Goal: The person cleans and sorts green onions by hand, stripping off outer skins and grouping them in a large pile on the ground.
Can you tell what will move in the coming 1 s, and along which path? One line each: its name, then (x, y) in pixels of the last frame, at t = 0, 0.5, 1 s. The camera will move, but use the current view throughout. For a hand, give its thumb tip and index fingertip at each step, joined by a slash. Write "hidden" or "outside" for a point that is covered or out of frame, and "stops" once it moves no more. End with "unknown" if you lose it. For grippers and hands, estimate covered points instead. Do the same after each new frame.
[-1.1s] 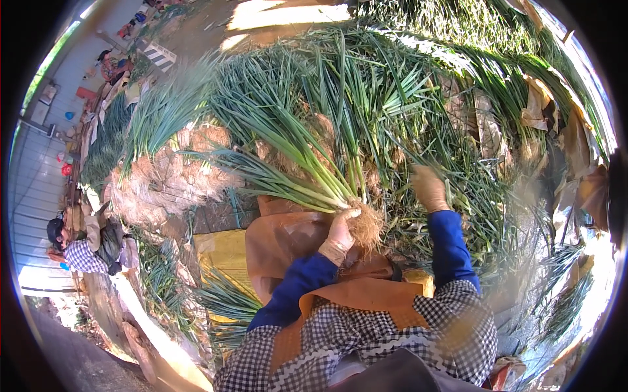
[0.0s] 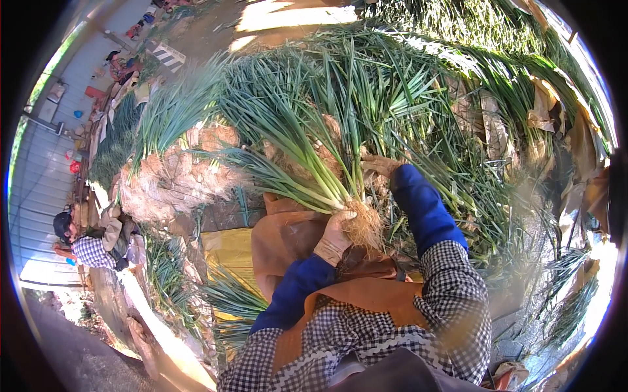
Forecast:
bunch of green onions with roots: (316, 176) (290, 191) (252, 189)
left hand: (338, 218)/(346, 210) (317, 231)/(328, 216) (240, 231)/(252, 214)
right hand: (351, 172)/(349, 167) (478, 161)/(480, 161) (345, 244)/(342, 265)

